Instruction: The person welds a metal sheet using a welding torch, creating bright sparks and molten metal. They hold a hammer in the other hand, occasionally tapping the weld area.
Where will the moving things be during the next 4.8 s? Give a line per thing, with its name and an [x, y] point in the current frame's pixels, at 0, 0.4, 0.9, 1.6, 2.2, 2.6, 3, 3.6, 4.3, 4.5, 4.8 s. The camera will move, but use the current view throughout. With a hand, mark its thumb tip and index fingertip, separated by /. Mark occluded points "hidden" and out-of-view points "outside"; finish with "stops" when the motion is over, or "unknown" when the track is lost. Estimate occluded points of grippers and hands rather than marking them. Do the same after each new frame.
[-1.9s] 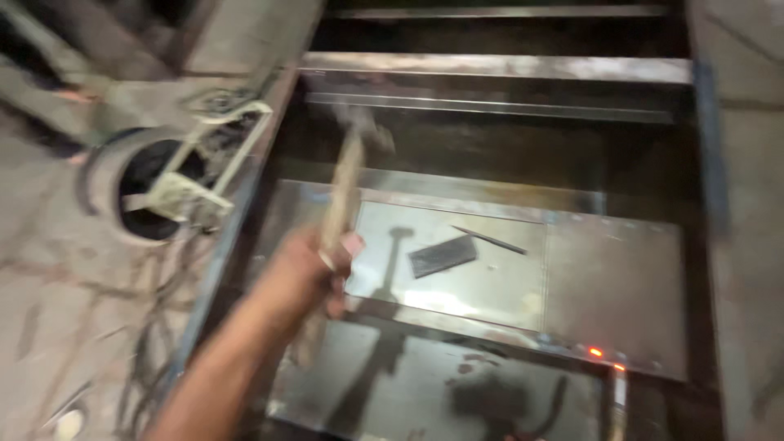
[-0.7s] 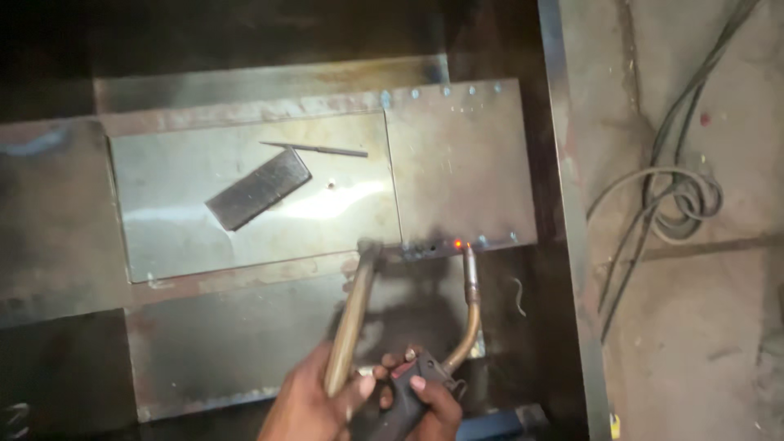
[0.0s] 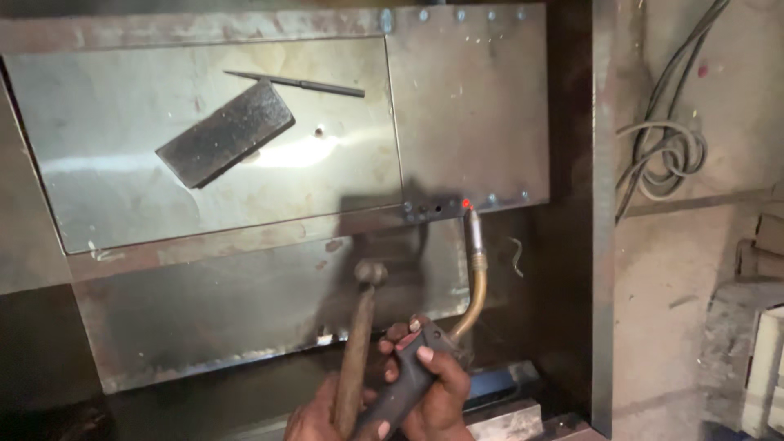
wooden-handled ball-peen hammer: [358, 345] [365, 350] [364, 347] [346, 364] [344, 367] [344, 368] [345, 368] [348, 361] [353, 360] stops
welding torch with curved brass neck: [443, 343] [450, 346] [449, 343] [443, 359] [443, 360] [443, 359] [444, 358] [446, 355] [450, 355] stops
left hand: [381, 420]/[359, 382] [392, 433]/[374, 383] [388, 437]/[366, 371] outside/[356, 395] outside/[354, 410] outside/[353, 410] outside/[354, 407] outside/[361, 400] outside/[364, 397] outside/[368, 387] outside/[372, 387]
right hand: [426, 353]/[413, 329] [436, 355]/[421, 332] [434, 352]/[420, 338] [427, 370]/[413, 338] [427, 374]/[413, 350] [427, 373]/[412, 347] [426, 371]/[411, 351] [428, 366]/[415, 348] stops

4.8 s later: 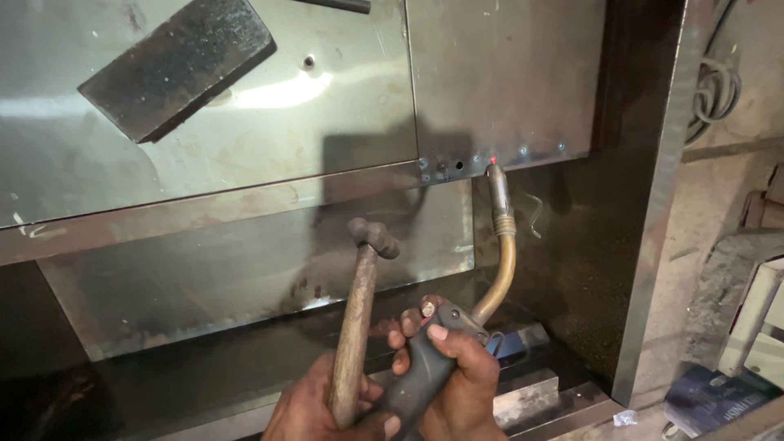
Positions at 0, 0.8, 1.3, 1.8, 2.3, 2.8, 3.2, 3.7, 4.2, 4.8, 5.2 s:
wooden-handled ball-peen hammer: [355, 323] [339, 340] [345, 336] [347, 336] [351, 334] [355, 338] [355, 335] [353, 334] [354, 335] [356, 339] [330, 363]
welding torch with curved brass neck: [461, 318] [452, 339] [459, 332] [459, 333] [457, 331] [461, 333] [462, 329] [460, 328] [461, 329] [466, 337] [447, 356]
left hand: [390, 423]/[374, 350] [368, 439]/[356, 400] [380, 430]/[368, 378] [385, 430]/[367, 379] [386, 428]/[370, 380] [391, 430]/[378, 367] [390, 425]/[371, 373] [389, 426]/[369, 374] [388, 430]/[372, 364] [397, 429]/[368, 369] outside/[347, 410]
right hand: [441, 332]/[424, 311] [438, 357]/[417, 323] [443, 351]/[423, 324] [442, 351]/[424, 319] [438, 349]/[425, 324] [445, 351]/[424, 314] [445, 349]/[424, 314] [444, 349]/[426, 320] [442, 347]/[423, 320] [450, 356]/[434, 318] [430, 378]/[413, 342]

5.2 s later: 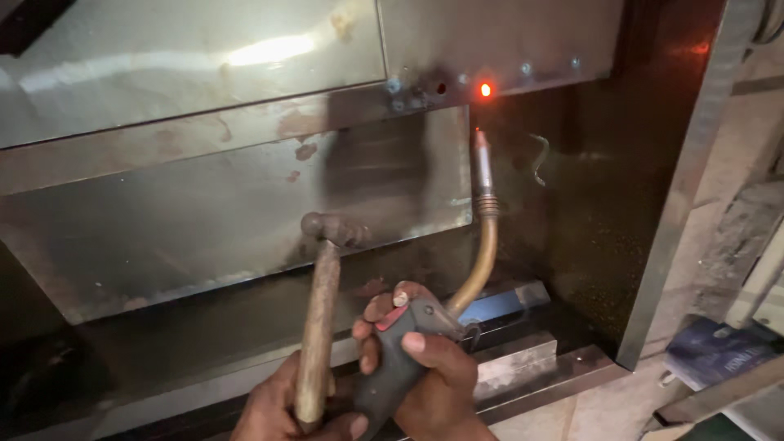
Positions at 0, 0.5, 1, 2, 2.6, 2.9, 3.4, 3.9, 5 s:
wooden-handled ball-peen hammer: [318, 323] [270, 333] [301, 316] [348, 303] [339, 305] [340, 308] [339, 309] [336, 311] [331, 310]
welding torch with curved brass neck: [436, 317] [406, 325] [406, 286] [448, 279] [443, 279] [444, 284] [442, 284] [442, 285] [434, 283]
left hand: [353, 420]/[337, 369] [308, 424]/[289, 381] [361, 373]/[321, 346] [407, 363]/[362, 299] [397, 362]/[362, 307] [401, 371]/[366, 322] [398, 373]/[366, 322] [393, 378]/[369, 327] [388, 375]/[364, 332]
right hand: [416, 341]/[400, 302] [379, 347]/[365, 307] [387, 309]/[370, 277] [432, 300]/[414, 273] [427, 298]/[410, 274] [428, 301]/[409, 277] [425, 299]/[406, 280] [422, 300]/[403, 274] [417, 297]/[398, 275]

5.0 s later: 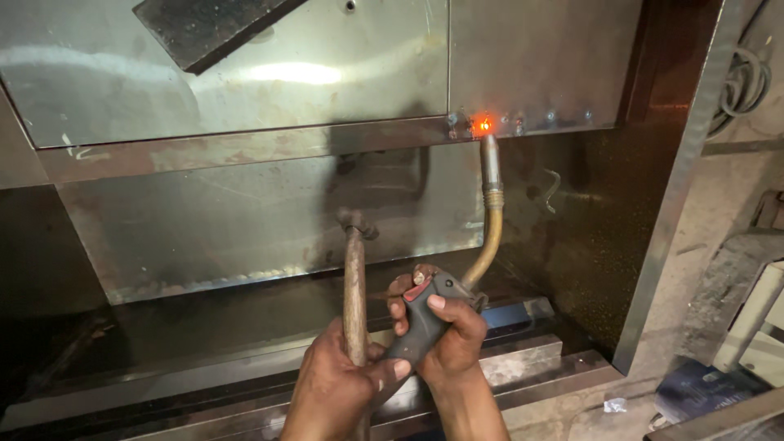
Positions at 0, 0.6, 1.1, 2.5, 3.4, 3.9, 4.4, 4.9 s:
wooden-handled ball-peen hammer: [355, 309] [356, 310] [349, 309] [342, 311] [337, 308] stops
welding torch with curved brass neck: [453, 289] [455, 286] [451, 287] [446, 284] [442, 282] [442, 283] [440, 281] [436, 280]
left hand: [404, 372]/[383, 332] [400, 372]/[378, 330] [397, 367]/[372, 330] [389, 367]/[357, 340] [383, 359]/[352, 338] [382, 359]/[363, 328] [378, 359]/[350, 334] [376, 355]/[362, 320]
right hand: [438, 300]/[420, 280] [437, 298]/[421, 280] [433, 296]/[415, 272] [427, 291]/[411, 279] [421, 289]/[407, 274] [422, 288]/[408, 269] stops

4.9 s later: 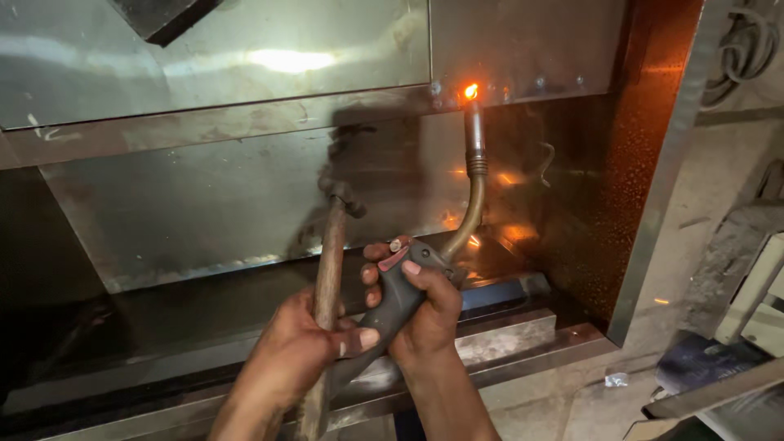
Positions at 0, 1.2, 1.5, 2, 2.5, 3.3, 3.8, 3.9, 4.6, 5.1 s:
wooden-handled ball-peen hammer: [327, 289] [306, 273] [297, 270] [303, 271] [297, 275] [292, 276] stops
welding torch with curved brass neck: [430, 258] [413, 252] [409, 249] [412, 249] [408, 252] stops
left hand: [371, 335]/[358, 301] [347, 325]/[320, 297] [342, 317]/[313, 292] [348, 319]/[317, 296] [339, 322]/[314, 297] [337, 323]/[308, 301] [336, 319]/[313, 287] [340, 320]/[318, 294] [331, 318]/[308, 287] [330, 325]/[316, 292]
right hand: [412, 266]/[398, 247] [395, 258]/[382, 236] [389, 255]/[376, 239] [392, 254]/[379, 234] [386, 258]/[374, 242] [384, 259]/[373, 239] stops

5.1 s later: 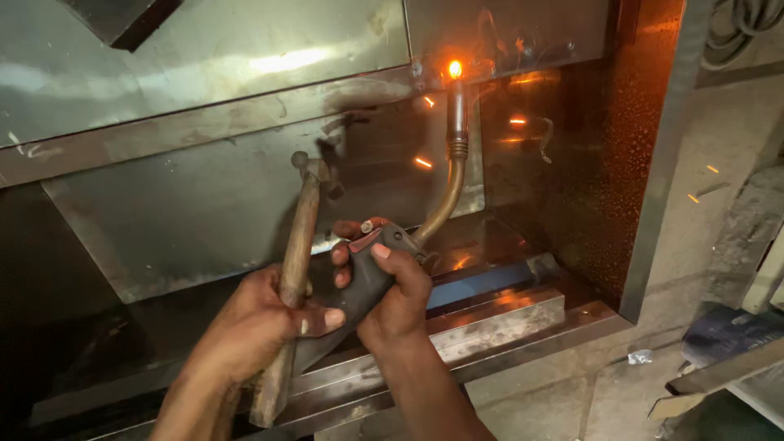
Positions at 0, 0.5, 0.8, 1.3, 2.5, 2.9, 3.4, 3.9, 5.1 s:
wooden-handled ball-peen hammer: [294, 272] [297, 271] [296, 276] [307, 296] [297, 274] stops
welding torch with curved brass neck: [404, 240] [405, 241] [406, 239] [417, 273] [402, 250] stops
left hand: [337, 321]/[321, 289] [340, 318]/[317, 290] [341, 319]/[327, 277] [354, 349]/[329, 316] [344, 325]/[315, 298] [345, 324]/[313, 304] [342, 325]/[313, 301] [338, 330]/[313, 305] [336, 322]/[320, 293]
right hand: [383, 249]/[370, 229] [383, 249]/[371, 230] [385, 251]/[372, 231] [394, 287]/[383, 258] [381, 262]/[368, 242] [381, 261]/[368, 244] [381, 261]/[367, 240] [379, 257]/[366, 241] [377, 255]/[364, 238]

